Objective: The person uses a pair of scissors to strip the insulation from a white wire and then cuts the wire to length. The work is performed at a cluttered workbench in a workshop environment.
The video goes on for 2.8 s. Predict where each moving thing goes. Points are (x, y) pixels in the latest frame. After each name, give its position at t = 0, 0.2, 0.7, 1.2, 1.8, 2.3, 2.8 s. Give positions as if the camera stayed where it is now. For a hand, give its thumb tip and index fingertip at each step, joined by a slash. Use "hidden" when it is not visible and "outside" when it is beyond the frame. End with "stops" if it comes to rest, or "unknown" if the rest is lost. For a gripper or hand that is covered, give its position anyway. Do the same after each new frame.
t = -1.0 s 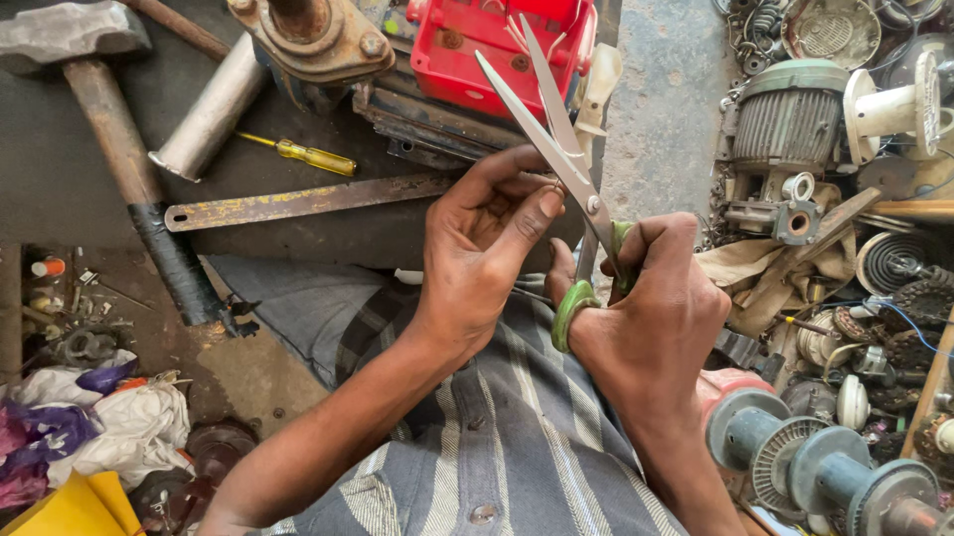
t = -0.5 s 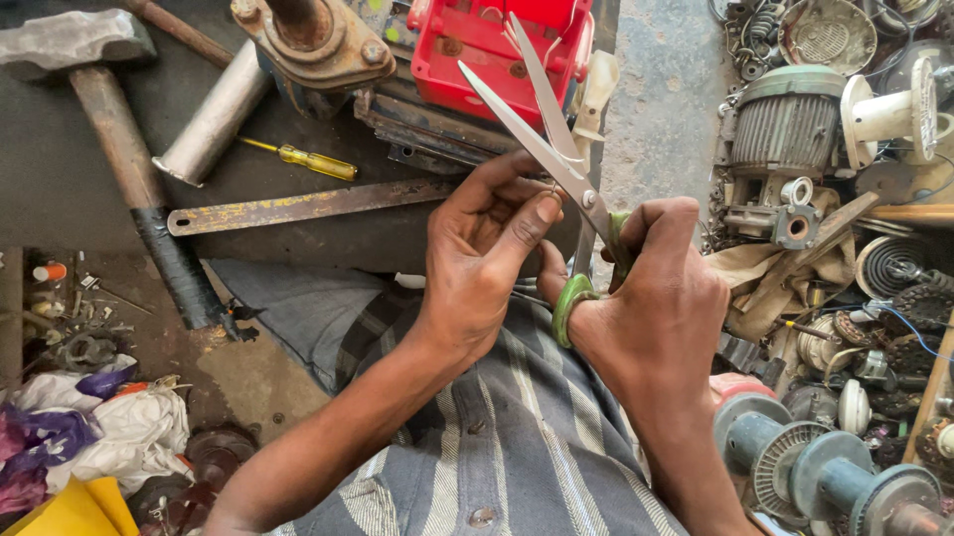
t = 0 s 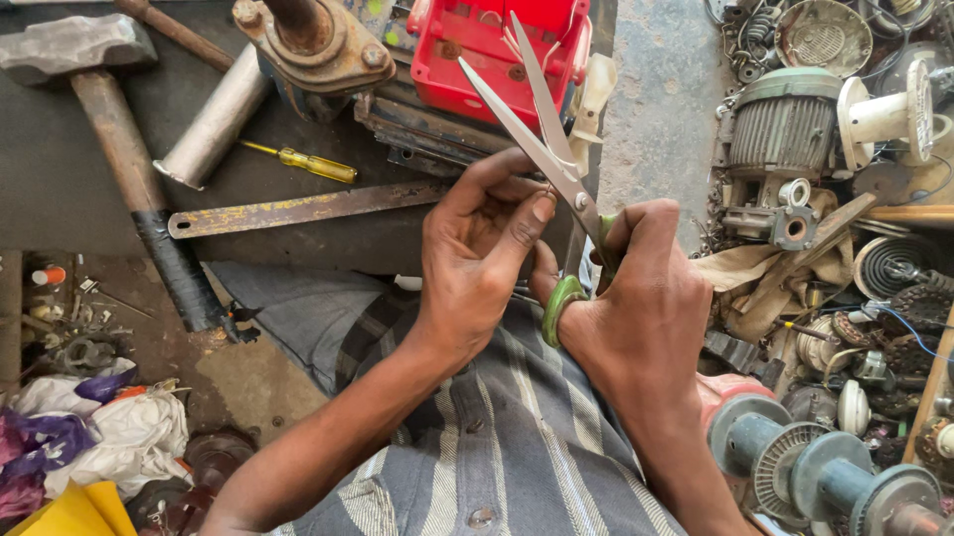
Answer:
green-handled scissors: (575, 192) (574, 190) (577, 194) (576, 189) (583, 187) (589, 191) (654, 194)
white wire: (559, 156) (556, 154) (557, 154) (554, 148) (559, 147) (558, 141) (547, 126)
right hand: (533, 259)/(623, 234) (534, 250)/(622, 239) (526, 263)/(627, 237) (533, 251)/(632, 224) (543, 250)/(636, 230) (554, 257)/(638, 242) (589, 251)/(690, 237)

